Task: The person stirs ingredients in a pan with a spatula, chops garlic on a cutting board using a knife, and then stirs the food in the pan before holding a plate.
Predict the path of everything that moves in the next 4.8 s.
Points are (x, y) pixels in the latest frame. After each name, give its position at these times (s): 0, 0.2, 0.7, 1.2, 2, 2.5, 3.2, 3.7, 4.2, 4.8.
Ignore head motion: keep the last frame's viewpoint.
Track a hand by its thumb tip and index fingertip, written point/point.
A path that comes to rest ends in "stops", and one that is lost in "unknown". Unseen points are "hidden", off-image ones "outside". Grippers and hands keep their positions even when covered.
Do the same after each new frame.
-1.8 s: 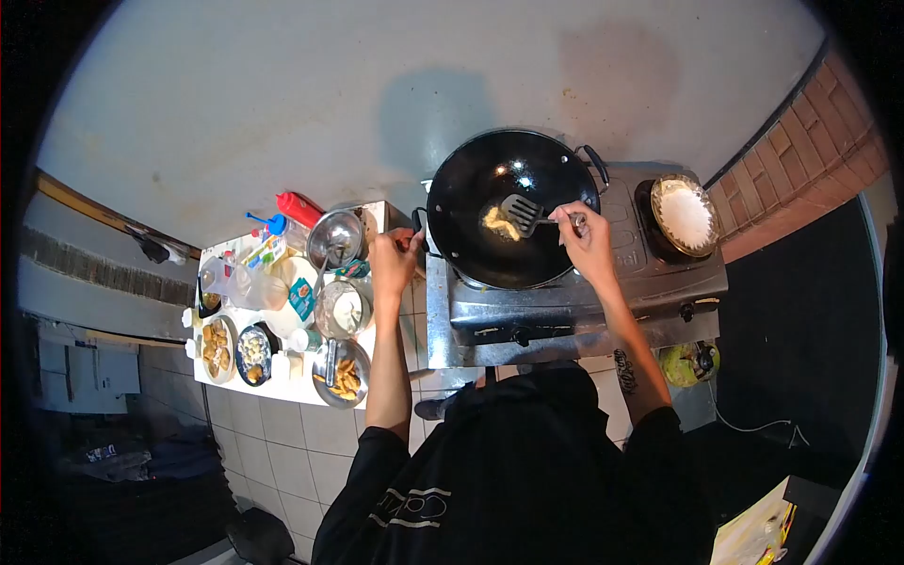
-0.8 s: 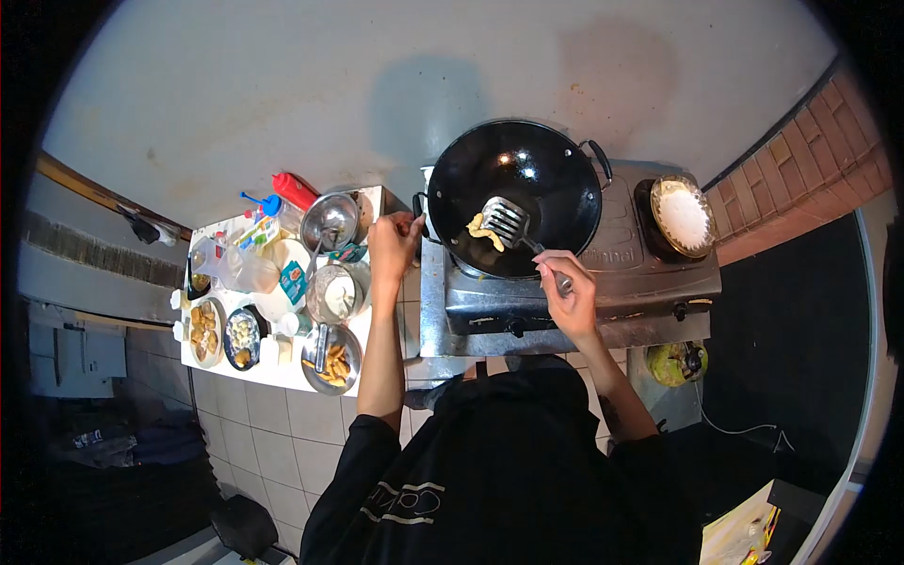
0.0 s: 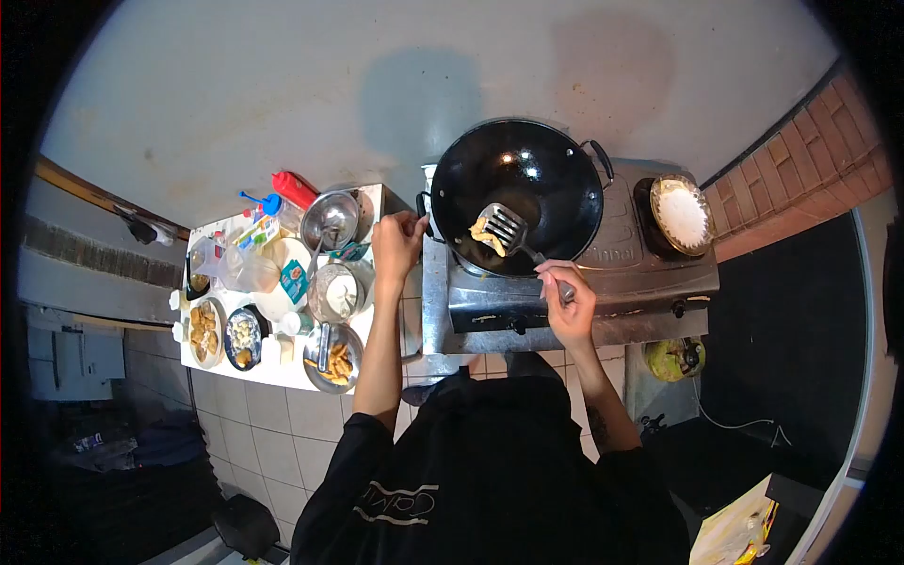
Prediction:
slotted metal spatula: (524, 247) (520, 250) (541, 243) (544, 215) (330, 415) (338, 389) (336, 378) (549, 272) (610, 249) (703, 234)
bunch of golden fried strips: (486, 236) (483, 236) (496, 234) (483, 222) (310, 436) (319, 390) hidden hidden hidden hidden
left hand: (428, 218)/(414, 220) (427, 218)/(414, 228) (422, 211)/(414, 221) (383, 293)/(381, 295) (307, 475)/(309, 470) (307, 484)/(310, 479) (281, 451)/(285, 445) (359, 313)/(360, 299) (430, 220)/(412, 214) (470, 186)/(458, 176)
right hand: (546, 276)/(545, 272) (537, 290)/(537, 284) (574, 258)/(571, 258) (596, 204)/(587, 211) (343, 391)/(341, 396) (346, 361)/(347, 368) (366, 344)/(365, 349) (634, 305)/(620, 305) (658, 277)/(648, 273) (755, 270)/(746, 267)

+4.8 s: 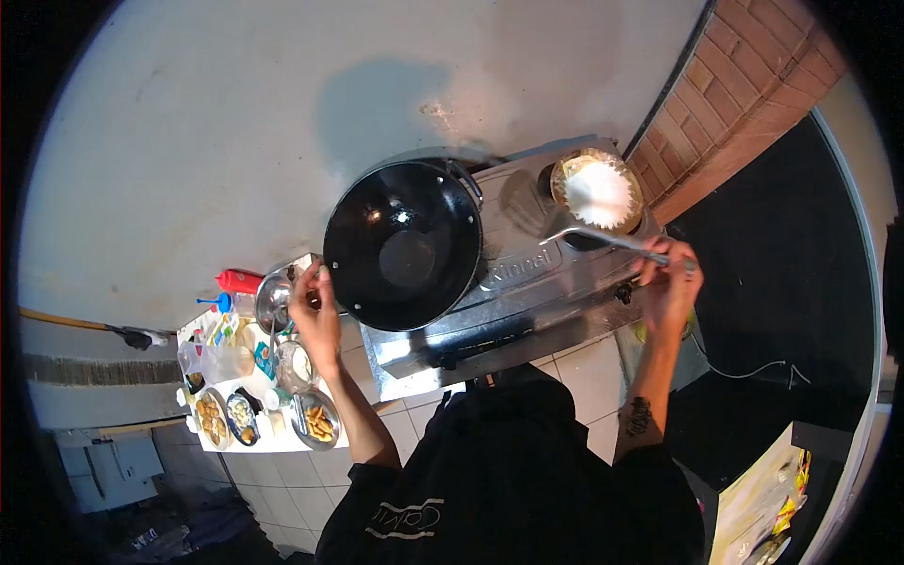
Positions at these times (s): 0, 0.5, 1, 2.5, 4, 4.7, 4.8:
slotted metal spatula: (586, 232) (633, 194) (624, 176) (621, 181) (438, 232) (387, 284) (385, 282)
white battered strip: hidden hidden hidden hidden (376, 237) (363, 274) (363, 274)
left hand: (324, 272)/(318, 263) (579, 241)/(565, 221) (569, 219)/(549, 201) (568, 216)/(553, 201) (295, 320)/(295, 305) (305, 300)/(304, 298) (305, 301)/(304, 300)
right hand: (671, 252)/(657, 253) (664, 187)/(658, 191) (646, 159)/(643, 167) (654, 179)/(647, 183) (503, 228)/(496, 227) (420, 332)/(400, 323) (417, 328)/(400, 318)

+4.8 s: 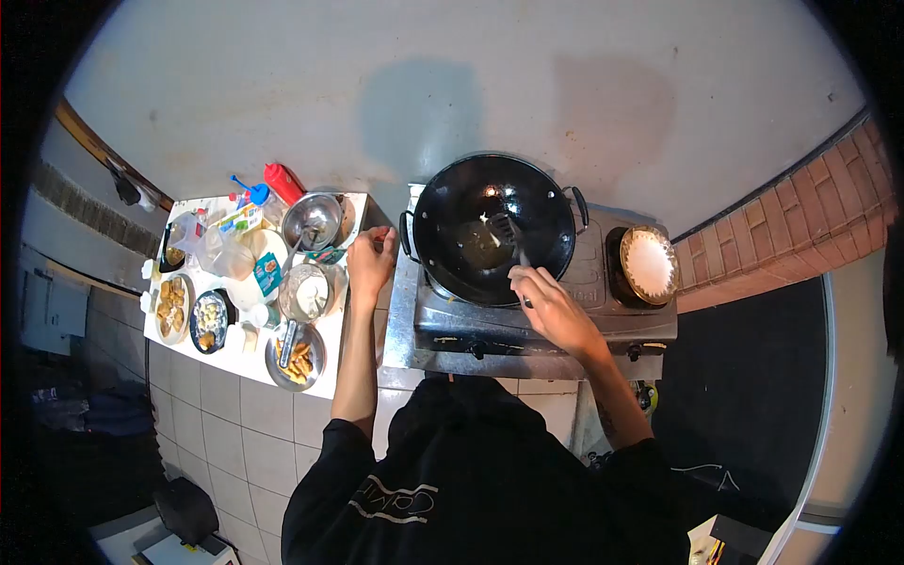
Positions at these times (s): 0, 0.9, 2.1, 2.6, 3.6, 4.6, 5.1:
slotted metal spatula: (517, 251) (566, 220) (551, 238) (572, 238) (546, 223) (561, 261) (563, 266)
right hand: (523, 303)/(517, 287) (551, 264)/(551, 255) (551, 237)/(544, 251) (567, 231)/(566, 247) (544, 209)/(547, 226) (584, 281)/(582, 279) (581, 284)/(582, 278)

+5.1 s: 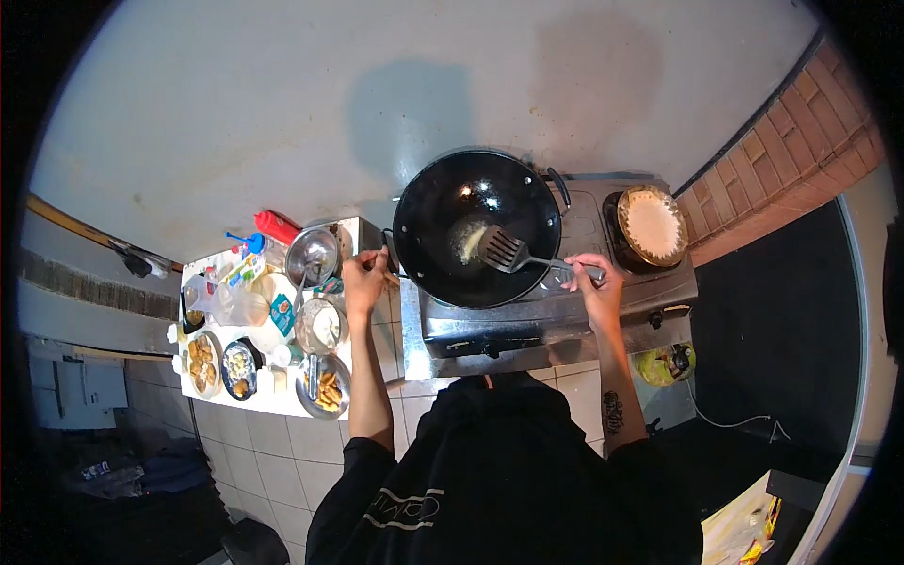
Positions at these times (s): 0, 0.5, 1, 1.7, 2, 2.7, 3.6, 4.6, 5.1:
slotted metal spatula: (535, 260) (538, 262) (603, 296) hidden hidden hidden hidden hidden hidden
left hand: (384, 247)/(382, 255) (372, 253)/(369, 249) (610, 408)/(603, 406) (710, 548)/(711, 548) (706, 561)/(711, 559) outside outside outside outside
right hand: (576, 265)/(575, 260) (576, 281)/(589, 259) (666, 398)/(663, 412) (683, 564)/(688, 561) outside outside outside outside outside

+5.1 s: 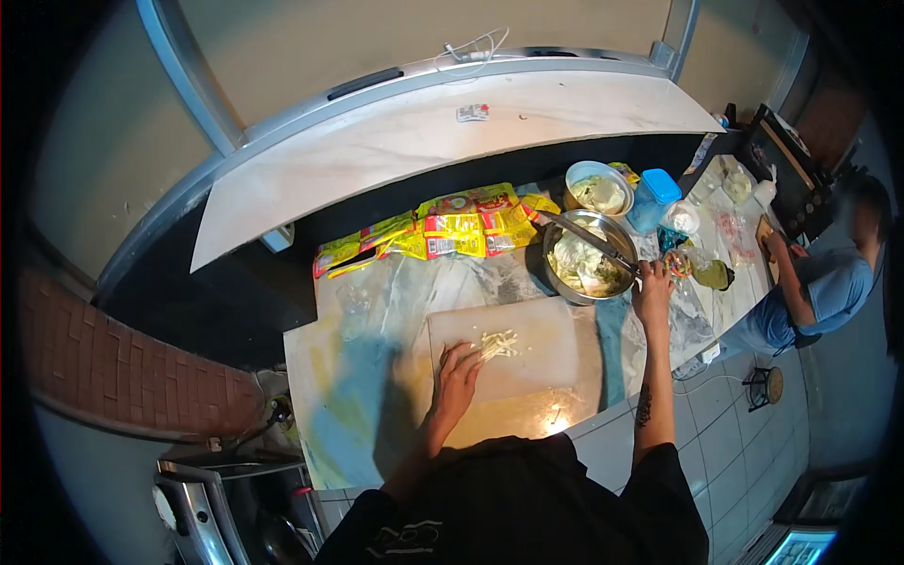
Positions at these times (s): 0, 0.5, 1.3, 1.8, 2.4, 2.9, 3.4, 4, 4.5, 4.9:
long kitchen knife: (595, 242) (598, 244) (598, 302) (534, 318) (538, 329) (550, 328) (552, 329) (555, 329) (552, 327) (491, 383)
pale garlic sliver: hidden hidden hidden hidden hidden hidden hidden (499, 349) (491, 334) (431, 332)
left hand: (478, 365)/(479, 353) (477, 364)/(478, 355) (486, 367)/(484, 357) (485, 359)/(486, 354) (483, 354)/(481, 351) (484, 354)/(482, 346) (504, 367)/(504, 356) (503, 359)/(501, 352) (485, 347)/(485, 338) (426, 348)/(424, 340)
right hand: (640, 285)/(641, 264) (635, 283)/(638, 269) (575, 340)/(577, 338) (529, 345)/(533, 360) (536, 356)/(538, 367) (545, 355)/(547, 366) (546, 354)/(546, 363) (548, 350)/(552, 365) (545, 353)/(546, 360) (512, 408)/(517, 408)

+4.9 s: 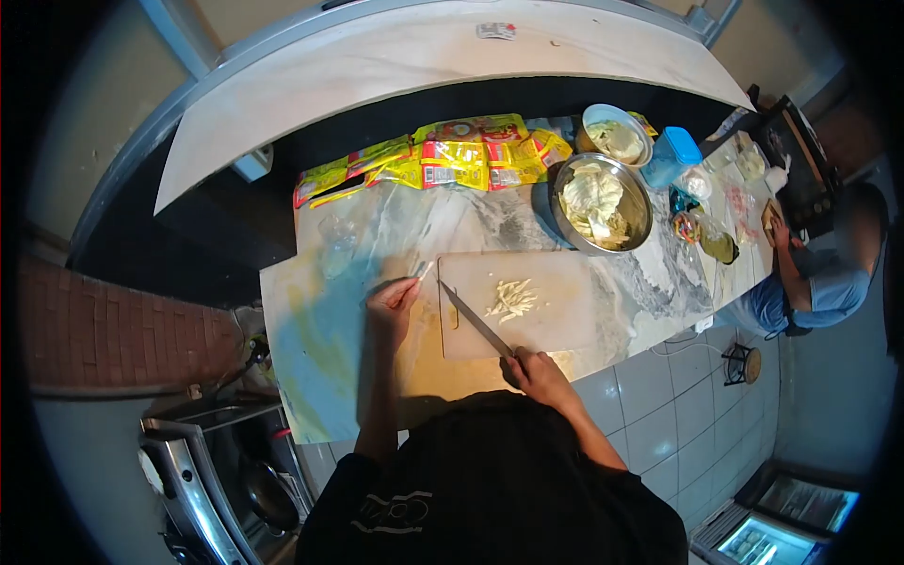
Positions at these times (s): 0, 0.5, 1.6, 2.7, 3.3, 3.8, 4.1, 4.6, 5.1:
long kitchen knife: (487, 332) (520, 321) (504, 313) (500, 313) stops
pale garlic sliver: (424, 271) (478, 288) (478, 294) (475, 291) stops
left hand: (418, 289)/(416, 280) (470, 301)/(469, 293) (469, 309)/(469, 301) (465, 305)/(467, 294) stops
right hand: (510, 362)/(514, 361) (533, 355)/(538, 360) (525, 349)/(527, 341) (520, 358)/(512, 313) stops

